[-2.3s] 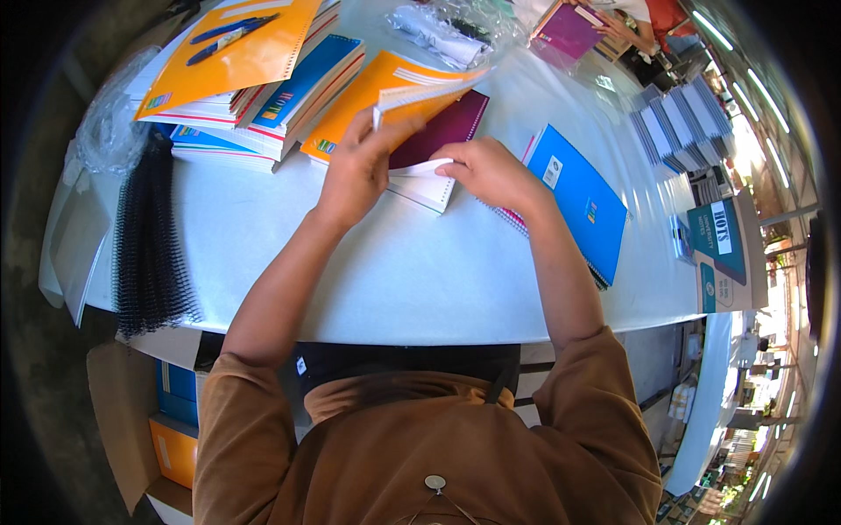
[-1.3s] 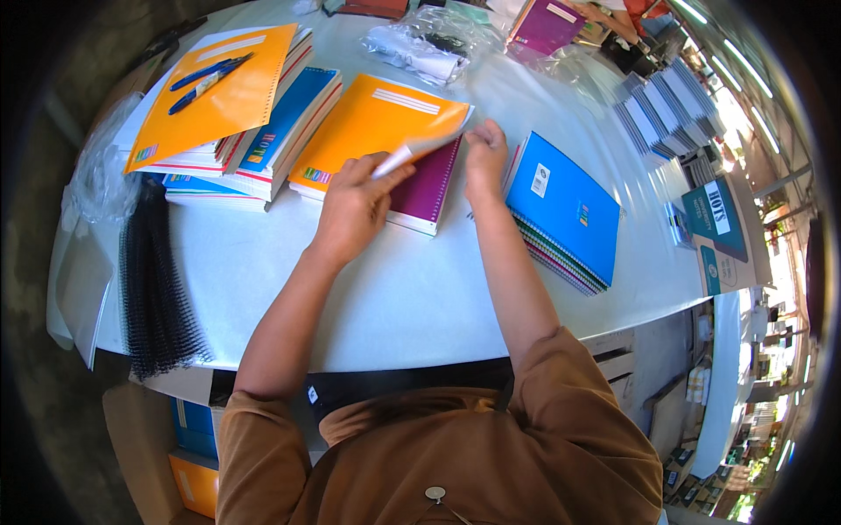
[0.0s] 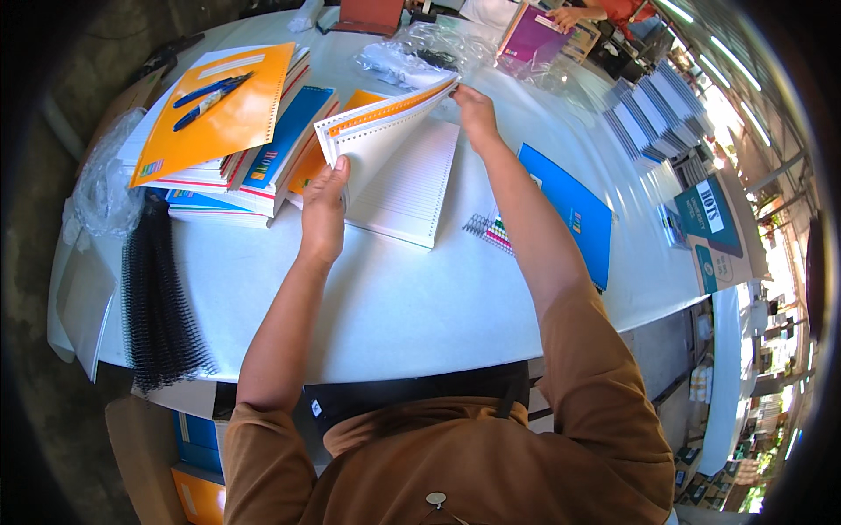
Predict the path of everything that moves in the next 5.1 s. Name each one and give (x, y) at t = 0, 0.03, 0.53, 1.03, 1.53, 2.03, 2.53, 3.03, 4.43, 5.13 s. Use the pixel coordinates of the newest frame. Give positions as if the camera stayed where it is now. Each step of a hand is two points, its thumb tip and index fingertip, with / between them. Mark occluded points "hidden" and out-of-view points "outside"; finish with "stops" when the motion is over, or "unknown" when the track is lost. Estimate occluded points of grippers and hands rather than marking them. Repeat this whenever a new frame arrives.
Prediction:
purple notebook: (392, 119) (379, 120) (404, 167) (406, 161) (409, 162) (406, 167) (411, 176) (457, 110) (429, 272) (461, 289)
orange notebook: (361, 115) (349, 117) (362, 140) (362, 143) (363, 143) (362, 143) (364, 141) (375, 127) (376, 159) (376, 159)
red-brown notebook: hidden hidden hidden hidden hidden (403, 189) (395, 227) (395, 227) hidden hidden
left hand: (340, 155)/(360, 154) (338, 156)/(358, 156) (394, 197)/(394, 176) (386, 187)/(392, 189) (391, 193)/(396, 186) (386, 189)/(390, 192) (371, 190)/(381, 170) (339, 177)/(356, 157) (352, 315)/(357, 300) (260, 298)/(249, 285)
right hand: (445, 97)/(442, 95) (446, 94)/(440, 93) (437, 169)/(417, 148) (396, 182)/(429, 154) (400, 186)/(434, 157) (401, 199)/(435, 159) (421, 199)/(425, 176) (504, 99)/(504, 84) (495, 296)/(493, 275) (524, 285)/(517, 261)

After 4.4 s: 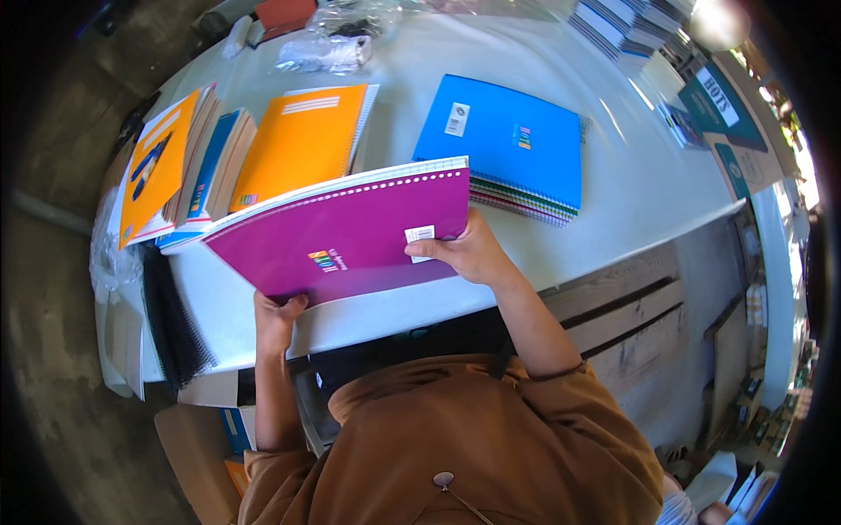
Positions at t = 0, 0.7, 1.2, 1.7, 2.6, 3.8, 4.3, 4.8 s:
purple notebook: (344, 239) (348, 248) (351, 241) (362, 230) (364, 242) (363, 261) (360, 273) (341, 305)
black spiral coil: hidden hidden hidden (169, 312) (200, 307) (187, 348) (235, 246) (208, 278)
left hand: (301, 293)/(301, 279) (239, 295)/(228, 287) (169, 324)/(165, 332) (163, 304)/(162, 289) (212, 225)/(224, 245) (244, 256)/(231, 235) (328, 324)/(254, 258) (316, 339)/(228, 285)
right hand: (407, 248)/(406, 226) (426, 230)/(414, 206) (436, 222)/(429, 195) (445, 213)/(441, 184) (463, 239)/(447, 220) (447, 270)/(433, 247) (442, 279)/(427, 265) (417, 312)/(402, 295)

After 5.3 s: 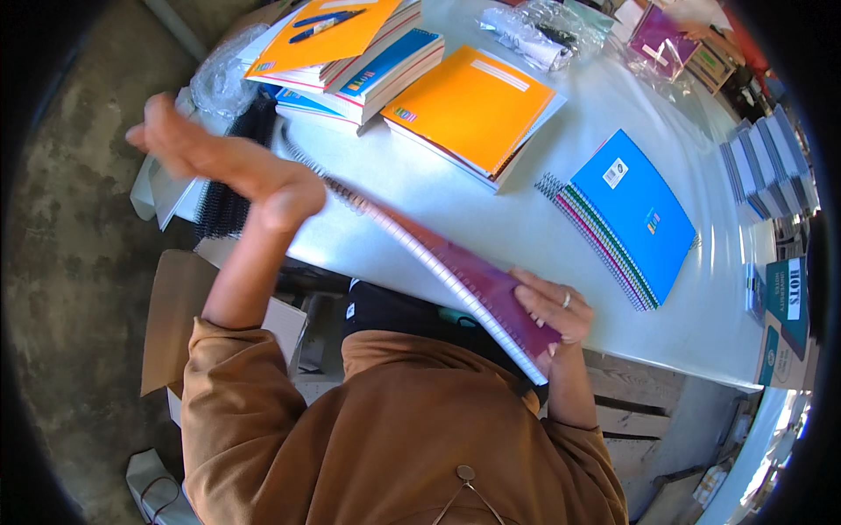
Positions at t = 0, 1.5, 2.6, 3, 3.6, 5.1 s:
purple notebook: (453, 276) (505, 277) (532, 264) (539, 251) (539, 264) (507, 202)
black spiral coil: (319, 172) (368, 159) (436, 187) (478, 122) (481, 204) (613, 225)
left hand: (391, 264)/(322, 165) (425, 292)/(422, 204) (458, 299)/(460, 201) (551, 150)/(517, 156) (466, 325)/(497, 239) (573, 350)/(610, 273)
right hand: (522, 309)/(518, 291) (524, 309)/(531, 281) (532, 296)/(543, 268) (551, 277)/(555, 249) (535, 296)/(536, 265) (516, 285)/(535, 252)

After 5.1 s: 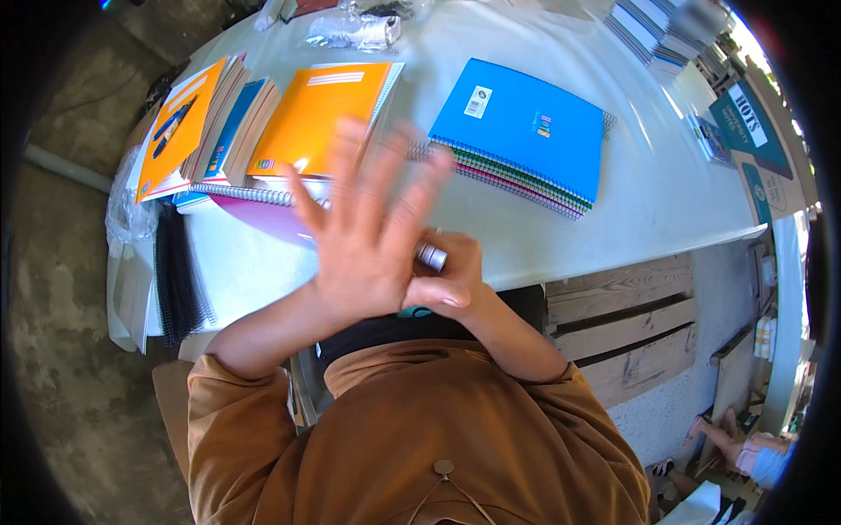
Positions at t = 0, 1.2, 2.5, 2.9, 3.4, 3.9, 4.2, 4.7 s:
purple notebook: (292, 217) (560, 88) (495, 117) stops
orange notebook: (322, 115) (322, 115) (317, 126) (317, 130) (280, 107) (279, 171) (369, 208) (370, 227)
red-brown notebook: hidden hidden hidden (328, 207) (317, 164) (308, 128) stops
black spiral coil: (296, 201) (562, 45) (527, 74) stops
left hand: (468, 307)/(456, 211) (529, 130)/(533, 109) (295, 186)/(292, 173) (180, 216)/(191, 196) (309, 161)/(312, 141) (149, 242)/(162, 211) (304, 251)/(290, 221) (317, 257)/(309, 238)
right hand: (392, 268)/(385, 230) (640, 175)/(634, 167) (555, 187)/(603, 167) (434, 154)/(441, 115) (462, 139)/(479, 107) (467, 135)/(487, 79) (447, 216)/(460, 187) (432, 240)/(436, 219)

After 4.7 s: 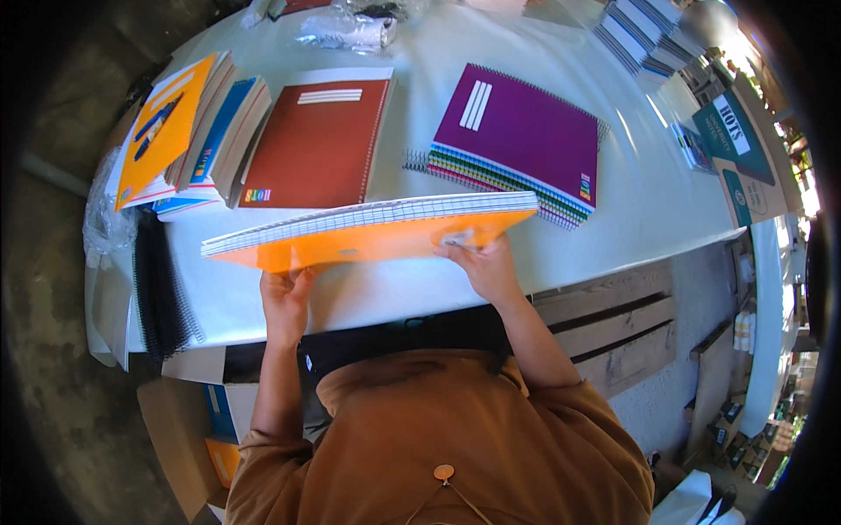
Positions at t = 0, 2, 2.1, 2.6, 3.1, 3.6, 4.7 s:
orange notebook: (371, 236) (401, 223) (400, 233) (401, 223) (406, 225) (408, 220) (411, 218)
black spiral coil: hidden (221, 259) (220, 276) (206, 263) (181, 267) (180, 294) (181, 285)
left hand: (313, 268)/(304, 247) (258, 178)/(263, 192) (241, 167)/(250, 190) (258, 184)/(263, 207) (265, 190)/(261, 184) (271, 184)/(283, 164) (288, 185)/(283, 172)
right hand: (436, 251)/(439, 229) (508, 223)/(500, 197) (509, 232)/(501, 205) (508, 220)/(502, 195) (511, 228)/(504, 204) (511, 221)/(504, 198) (496, 232)/(489, 208)

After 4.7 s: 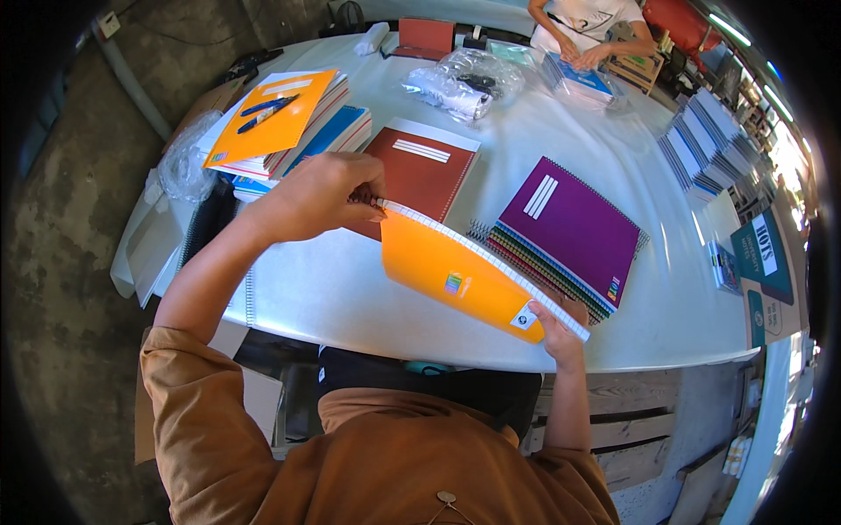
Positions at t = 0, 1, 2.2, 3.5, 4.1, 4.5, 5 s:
orange notebook: (467, 276) (456, 292) (439, 317) (461, 298) (468, 289) (465, 290) (457, 291)
black spiral coil: (256, 256) (258, 271) (331, 230) (384, 230) (365, 190) (359, 190) (369, 193)
left hand: (379, 214)/(377, 201) (377, 235)/(371, 214) (360, 275)/(304, 184) (418, 243)/(407, 227) (428, 184)/(419, 190) (441, 167)/(431, 172) (438, 323)/(434, 232)
right hand: (530, 308)/(529, 287) (517, 340)/(514, 312) (487, 343)/(490, 322) (518, 313)/(523, 298) (525, 306)/(530, 284) (520, 312)/(524, 291) (498, 336)/(500, 307)

